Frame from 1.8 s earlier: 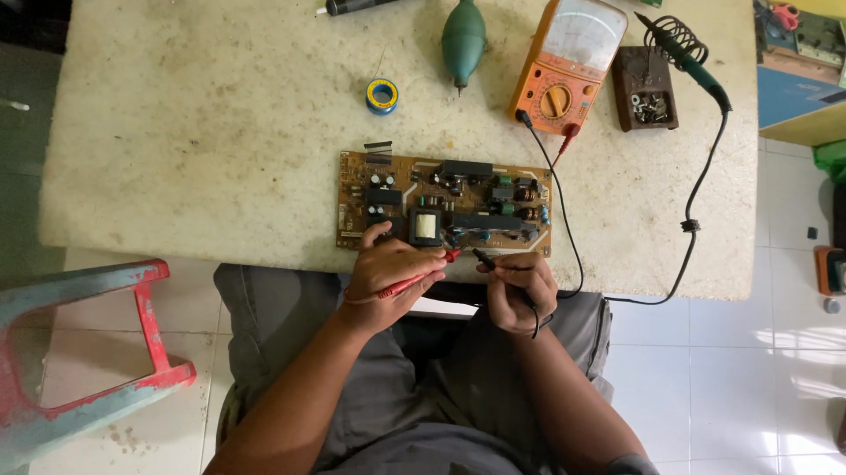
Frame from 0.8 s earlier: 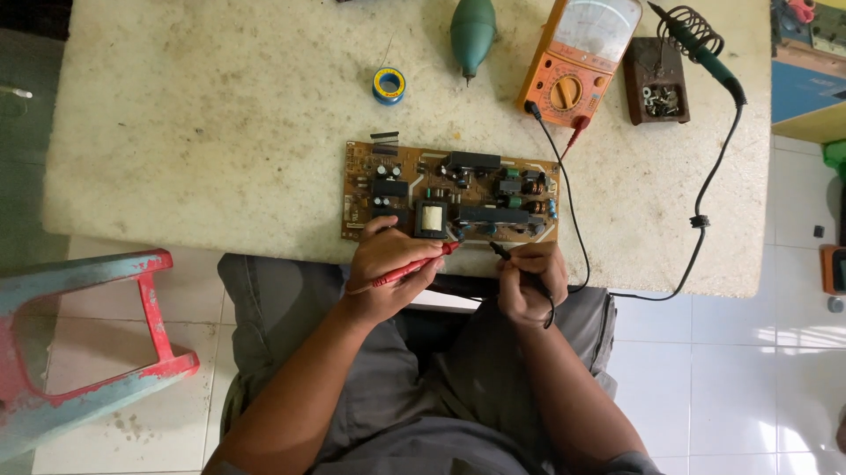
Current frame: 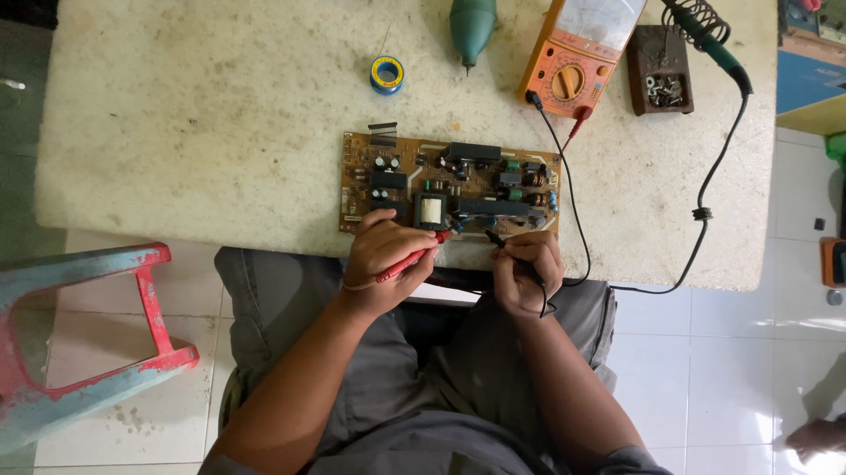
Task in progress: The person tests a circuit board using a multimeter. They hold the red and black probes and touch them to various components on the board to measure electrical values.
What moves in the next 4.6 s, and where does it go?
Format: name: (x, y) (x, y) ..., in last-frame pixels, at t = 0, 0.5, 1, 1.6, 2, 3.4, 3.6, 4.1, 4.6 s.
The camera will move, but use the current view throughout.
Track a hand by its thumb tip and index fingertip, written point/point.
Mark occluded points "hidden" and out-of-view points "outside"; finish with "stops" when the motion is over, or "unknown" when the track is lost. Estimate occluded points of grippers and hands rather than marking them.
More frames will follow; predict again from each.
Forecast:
black multimeter probe: (513, 256) (514, 257) (509, 260) (500, 258) (499, 258) (499, 257) (499, 256) (534, 256) (639, 221)
right hand: (509, 245)/(510, 254) (511, 246)/(510, 253) (503, 254)/(504, 260) (491, 255)/(493, 258) (490, 251)/(492, 255) (491, 249)/(491, 255) (491, 250)/(491, 256) (526, 248)/(528, 257) (623, 217)/(631, 214)

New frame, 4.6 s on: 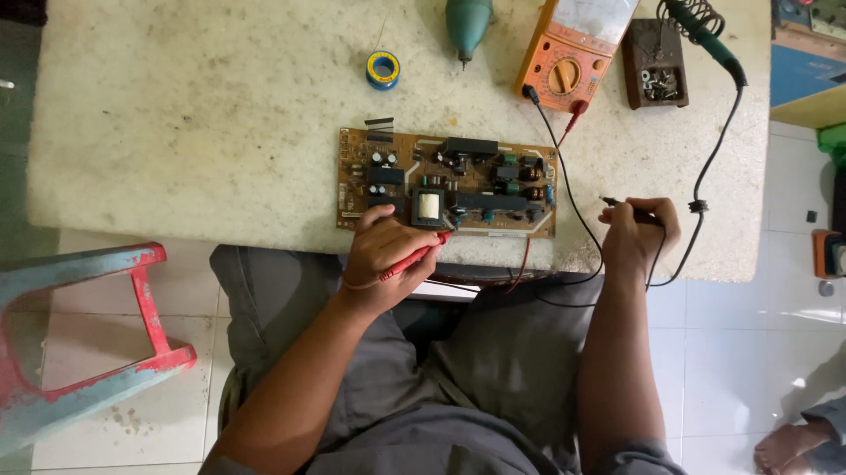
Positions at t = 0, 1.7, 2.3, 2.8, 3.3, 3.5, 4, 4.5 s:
black multimeter probe: (633, 212) (631, 217) (631, 217) (631, 217) (631, 217) (631, 217) (630, 215) (614, 212)

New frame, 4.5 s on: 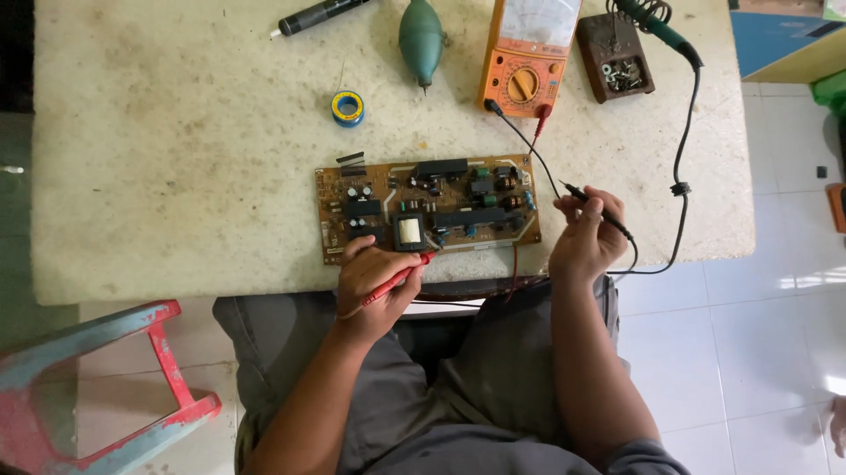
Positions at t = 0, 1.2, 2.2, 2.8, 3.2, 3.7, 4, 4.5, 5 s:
red multimeter probe: (397, 280) (399, 276) (397, 277) (379, 276) (350, 244) (362, 231) stops
black multimeter probe: (595, 208) (571, 229) (568, 227) (566, 226) (566, 226) (567, 226) (566, 227) (561, 220) (465, 200)
left hand: (421, 265)/(418, 265) (421, 266)/(417, 264) (421, 265)/(417, 265) (400, 261)/(397, 261) (368, 230)/(359, 222) (382, 217)/(375, 213) stops
right hand: (599, 201)/(588, 195) (560, 223)/(561, 225) (550, 222)/(554, 223) (550, 221)/(555, 223) (548, 221)/(553, 223) (549, 221)/(552, 222) (549, 221)/(552, 222) (549, 215)/(553, 216) (444, 193)/(445, 194)

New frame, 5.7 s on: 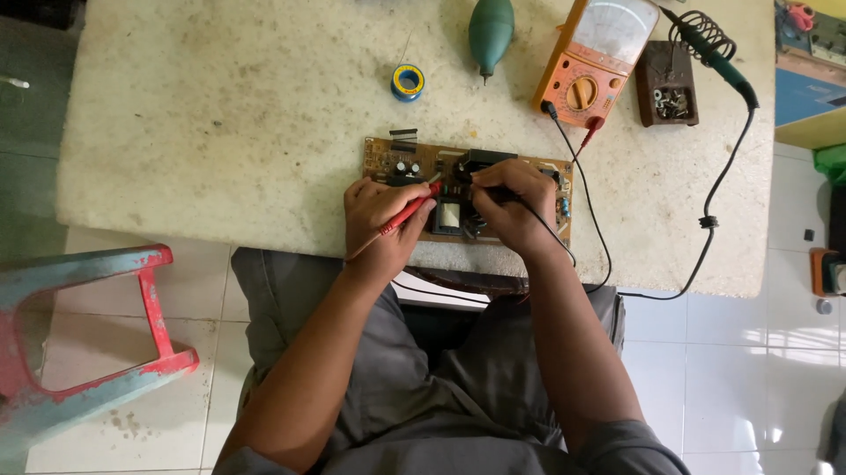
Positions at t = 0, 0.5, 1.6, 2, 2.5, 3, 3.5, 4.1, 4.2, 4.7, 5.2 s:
red multimeter probe: (410, 210) (409, 212) (374, 154) (373, 149) (374, 149) (373, 148) (374, 149) (374, 149) (374, 149) (376, 155) (401, 170)
black multimeter probe: (496, 193) (495, 190) (495, 187) (495, 186) (495, 185) (513, 168) (472, 164) stops
left hand: (433, 201)/(429, 193) (434, 202)/(430, 194) (393, 144)/(368, 148) (390, 142)/(369, 145) (390, 139)/(370, 146) (391, 140)/(372, 148) (392, 140)/(372, 147) (392, 142)/(372, 148) (392, 142)/(372, 149) (403, 147)/(384, 151) (427, 161)/(404, 166)
right hand: (478, 185)/(477, 182) (476, 184)/(477, 184) (477, 183)/(479, 178) (478, 183)/(479, 177) (477, 184)/(478, 178) (488, 167)/(496, 164) (466, 161)/(468, 156) stops

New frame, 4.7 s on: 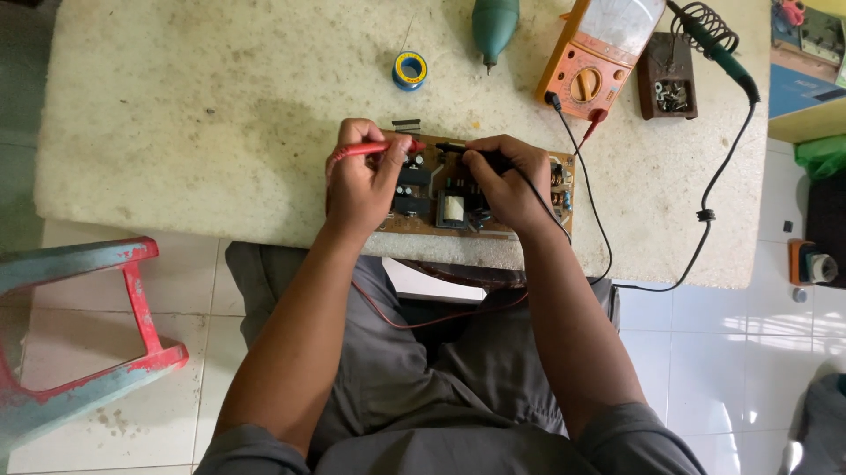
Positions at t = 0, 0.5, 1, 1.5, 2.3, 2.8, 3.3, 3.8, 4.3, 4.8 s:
red multimeter probe: (381, 146) (405, 163) stops
black multimeter probe: (476, 154) (475, 153) (475, 153) (474, 154) (486, 158) (492, 167) (493, 164) (487, 137) (502, 144) (494, 146)
left hand: (409, 138)/(388, 143) (431, 154)/(408, 158) (427, 152)/(406, 156) stops
right hand: (472, 153)/(468, 146) (472, 152)/(466, 145) (472, 151)/(466, 144) (468, 158)/(466, 149) (483, 160)/(481, 152) (486, 165)/(482, 160) (485, 161)/(480, 158) (488, 133)/(487, 129) (492, 139)/(496, 138) (484, 142)/(488, 143)

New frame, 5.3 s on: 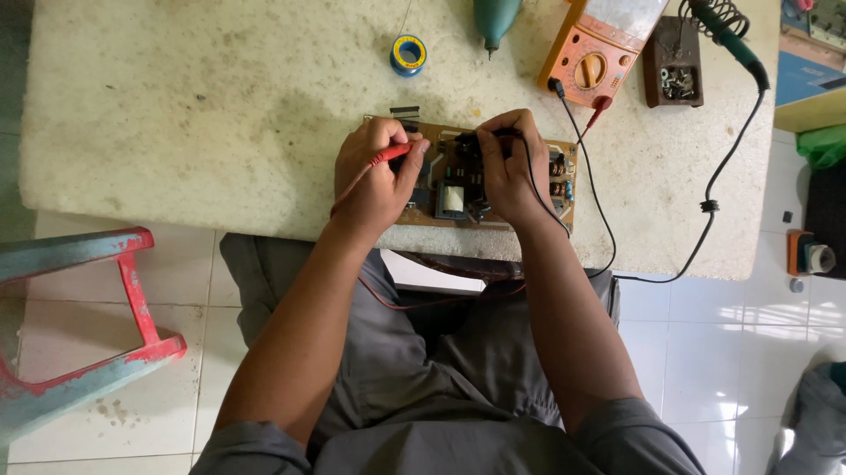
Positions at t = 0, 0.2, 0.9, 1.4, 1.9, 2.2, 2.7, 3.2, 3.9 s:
red multimeter probe: (400, 150) (399, 149) (421, 161) stops
black multimeter probe: (498, 135) (499, 133) (500, 135) (507, 142) (502, 153) (503, 150) (504, 148) (503, 148) (510, 150)
left hand: (427, 142)/(404, 146) (426, 143)/(405, 146) (445, 157)/(423, 158) (441, 156)/(422, 158) (442, 156)/(430, 155) (440, 155)/(435, 151) stops

